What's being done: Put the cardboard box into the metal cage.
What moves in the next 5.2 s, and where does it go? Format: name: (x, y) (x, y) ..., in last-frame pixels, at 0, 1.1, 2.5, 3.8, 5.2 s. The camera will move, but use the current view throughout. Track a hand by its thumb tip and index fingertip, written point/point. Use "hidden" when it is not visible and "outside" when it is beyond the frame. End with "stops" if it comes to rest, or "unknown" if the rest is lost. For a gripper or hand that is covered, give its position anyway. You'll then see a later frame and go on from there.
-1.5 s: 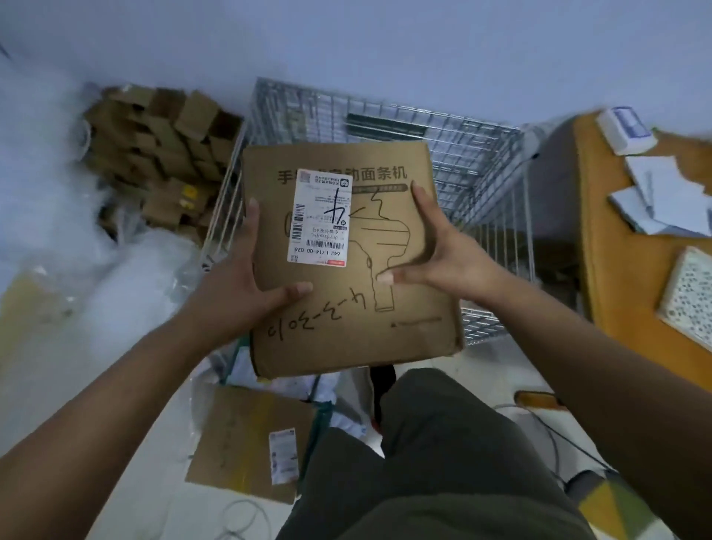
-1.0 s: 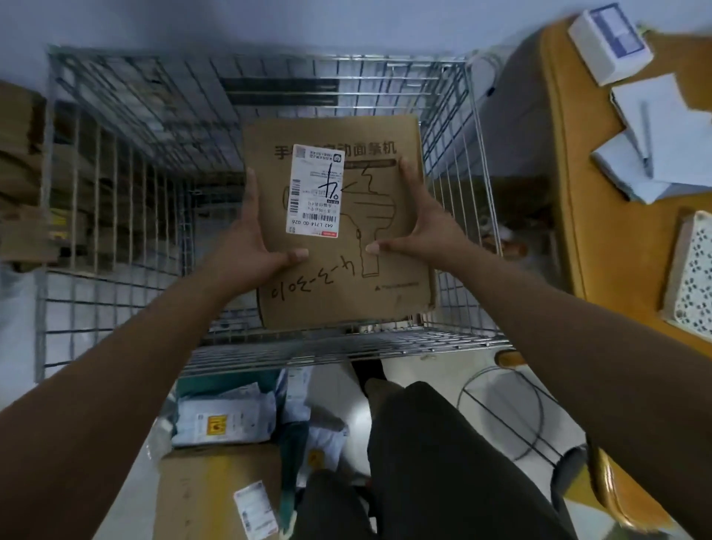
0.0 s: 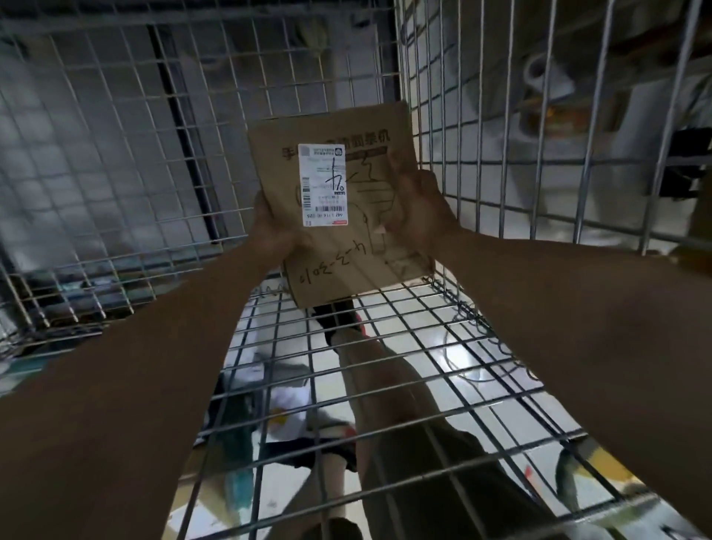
cardboard box with printed drawing: (343, 203) (337, 229) stops
cardboard box with yellow tape: (200, 495) (200, 495) (151, 503) hidden (202, 227)

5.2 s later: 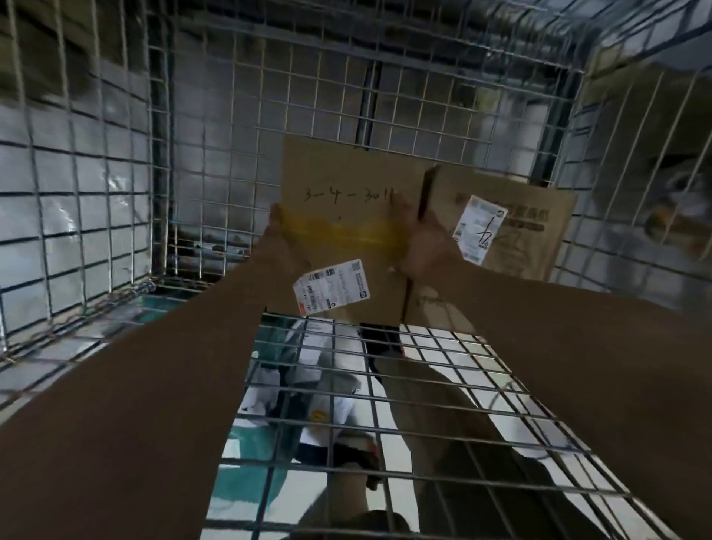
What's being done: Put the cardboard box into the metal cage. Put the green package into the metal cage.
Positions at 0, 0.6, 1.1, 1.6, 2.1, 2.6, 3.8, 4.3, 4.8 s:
long green package: (254, 457) (254, 457) (254, 457) (254, 457) (203, 454) (210, 437) (177, 481) outside hidden
left hand: (310, 248)/(279, 211) (214, 182)/(184, 106) unknown
right hand: (390, 268)/(401, 193) (288, 192)/(283, 93) unknown

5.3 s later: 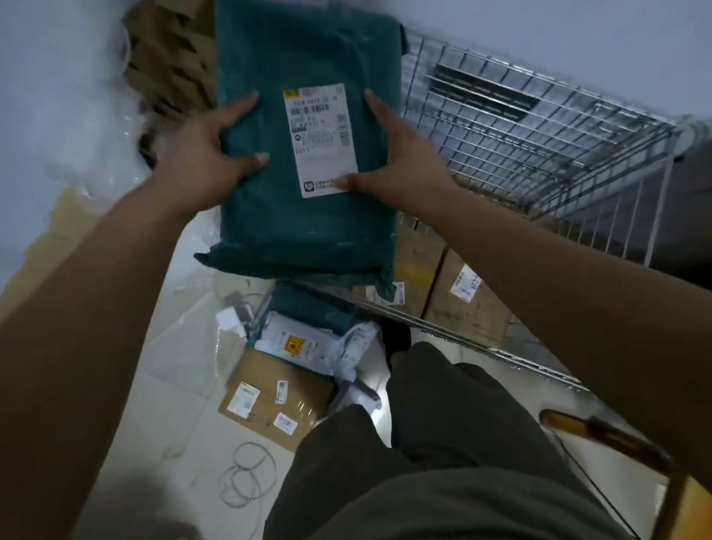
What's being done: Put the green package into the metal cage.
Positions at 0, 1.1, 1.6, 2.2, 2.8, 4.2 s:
long green package: (306, 143) (342, 228) (331, 247) stops
white package with yellow sticker: (298, 344) (298, 344) (298, 344) (298, 344) (298, 344) (270, 397)
left hand: (269, 153)/(253, 92) (326, 239)/(325, 206) (331, 245)/(326, 219) (263, 276)/(256, 251) (236, 450)/(211, 428) (281, 400)/(254, 397)
right hand: (337, 182)/(374, 93) (348, 255)/(368, 223) (346, 236)/(355, 208) (276, 290)/(271, 244) (274, 401)/(264, 367) (270, 394)/(272, 376)

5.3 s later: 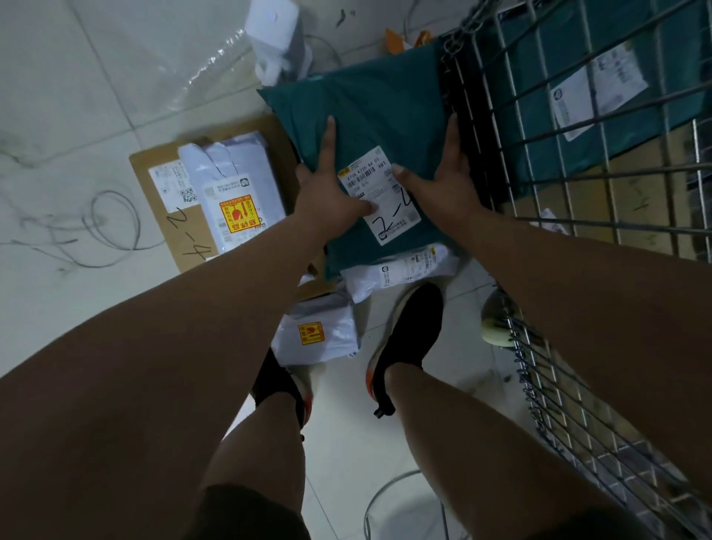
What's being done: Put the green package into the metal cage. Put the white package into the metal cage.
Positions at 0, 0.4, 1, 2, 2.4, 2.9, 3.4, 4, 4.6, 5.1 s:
green package marked 2-2: (373, 161) (339, 146) hidden hidden outside outside outside outside outside outside
left hand: (375, 206)/(325, 118) (316, 213)/(274, 71) unknown
right hand: (394, 167)/(455, 117) (367, 221)/(436, 115) unknown

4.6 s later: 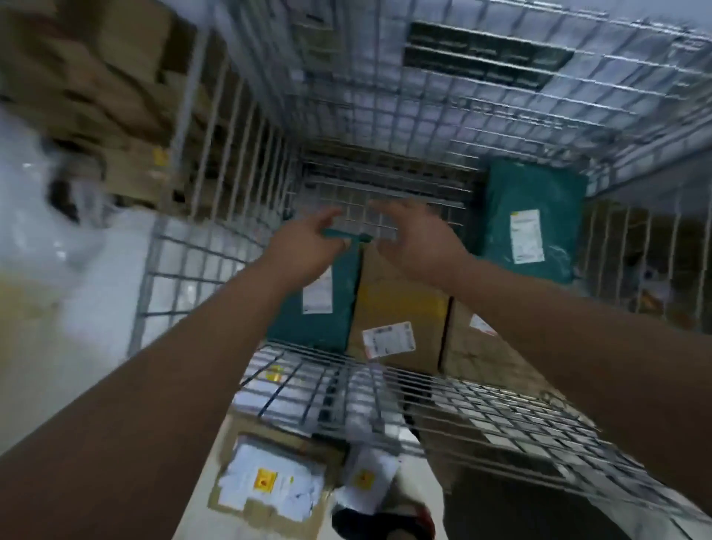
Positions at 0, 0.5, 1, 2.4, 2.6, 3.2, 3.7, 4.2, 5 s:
white package with yellow sticker: (270, 481) (270, 481) (270, 481) outside outside (473, 326) (496, 308) (490, 344) (506, 359)
left hand: (346, 235)/(340, 202) outside outside outside outside (418, 382)/(361, 307) (454, 315)/(453, 285) (475, 316)/(476, 304) (482, 299)/(479, 282)
right hand: (377, 240)/(373, 201) (79, 511)/(71, 449) outside/(208, 505) outside outside (500, 377)/(584, 271) (530, 304)/(582, 254) (524, 336)/(520, 324) (534, 317)/(547, 292)

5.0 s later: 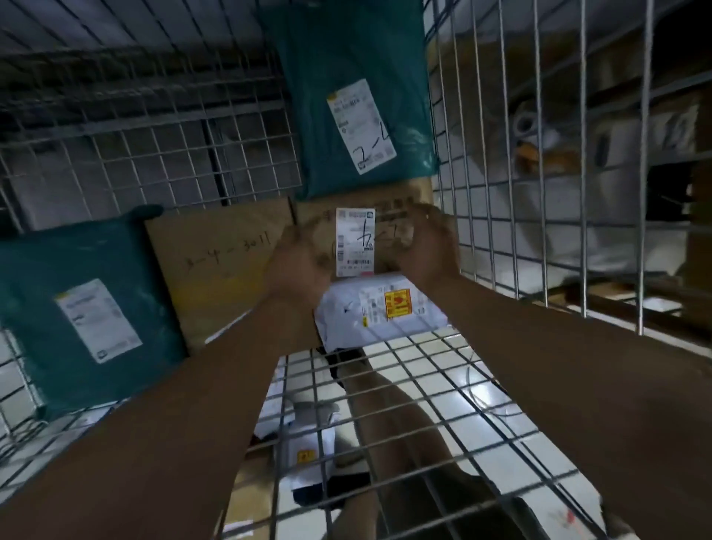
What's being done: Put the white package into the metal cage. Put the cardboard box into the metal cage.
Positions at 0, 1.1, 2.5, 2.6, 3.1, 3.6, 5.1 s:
green package marked 2-2: (356, 100) (354, 112) (348, 104) (347, 105) (321, 73) (321, 73) hidden
flat cardboard box with three labels: (250, 495) (250, 495) (250, 495) (250, 495) (250, 495) (250, 495) (205, 500)
left hand: (323, 251)/(315, 226) (337, 152)/(300, 81) (335, 170)/(310, 175) (339, 170)/(315, 168) (235, 145)/(204, 108) unknown
right hand: (399, 246)/(406, 203) (370, 156)/(389, 89) (378, 167)/(391, 107) (379, 167)/(388, 107) (255, 157)/(234, 73) unknown

